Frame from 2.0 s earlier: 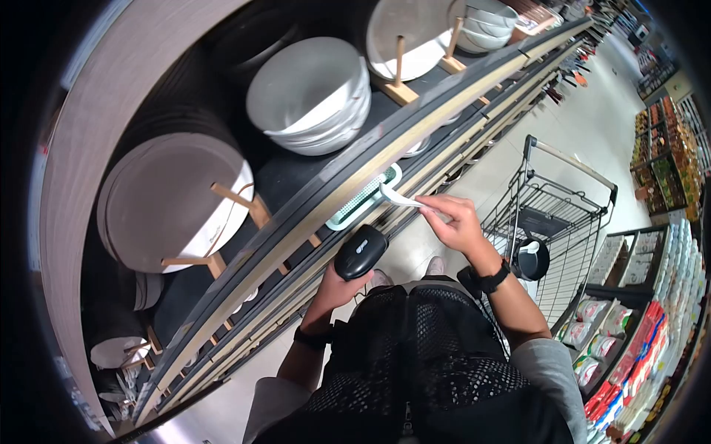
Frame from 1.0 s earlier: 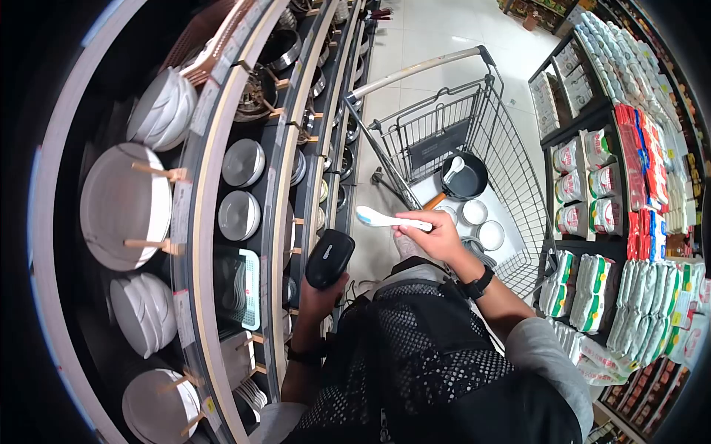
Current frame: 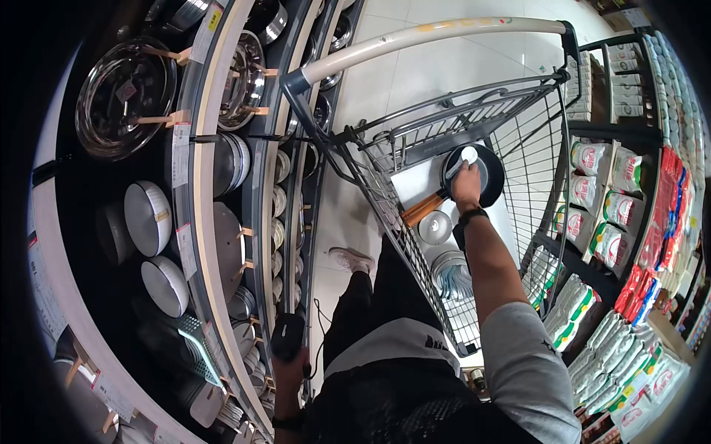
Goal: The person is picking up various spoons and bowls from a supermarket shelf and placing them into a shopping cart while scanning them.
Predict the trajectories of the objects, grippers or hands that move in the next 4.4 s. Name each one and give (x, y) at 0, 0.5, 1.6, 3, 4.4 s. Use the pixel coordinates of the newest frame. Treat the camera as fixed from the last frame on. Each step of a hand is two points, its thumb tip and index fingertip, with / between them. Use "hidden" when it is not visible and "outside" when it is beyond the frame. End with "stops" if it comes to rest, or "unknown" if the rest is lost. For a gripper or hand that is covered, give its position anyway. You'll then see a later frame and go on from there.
white ceramic soup spoon: (465, 162) (465, 160) (458, 179) stops
black handheld barcode scanner: (288, 335) (301, 337) (272, 346) (268, 375) (298, 408)
left hand: (305, 346)/(302, 346) (319, 348)/(311, 343) (290, 343)/(288, 346) (281, 384)/(276, 379) (312, 413)/(311, 413)
right hand: (462, 168)/(467, 157) (456, 170)/(459, 161) (381, 304)/(370, 293) outside unknown

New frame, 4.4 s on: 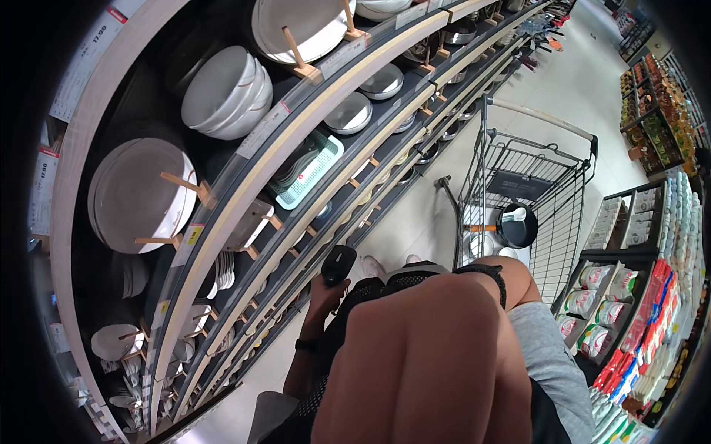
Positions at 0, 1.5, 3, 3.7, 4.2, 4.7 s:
black handheld barcode scanner: (338, 264) (366, 304) (325, 268) (304, 290) (300, 303) (299, 282)
left hand: (348, 278)/(342, 281) (375, 318)/(367, 308) (331, 283)/(325, 283) (314, 304)/(313, 296) (309, 313)/(306, 313) (306, 294)/(302, 283)
right hand: outside (567, 414)/(541, 434) (263, 407)/(259, 422) (302, 191)/(299, 181) (300, 179)/(300, 170) (333, 210)/(328, 206)

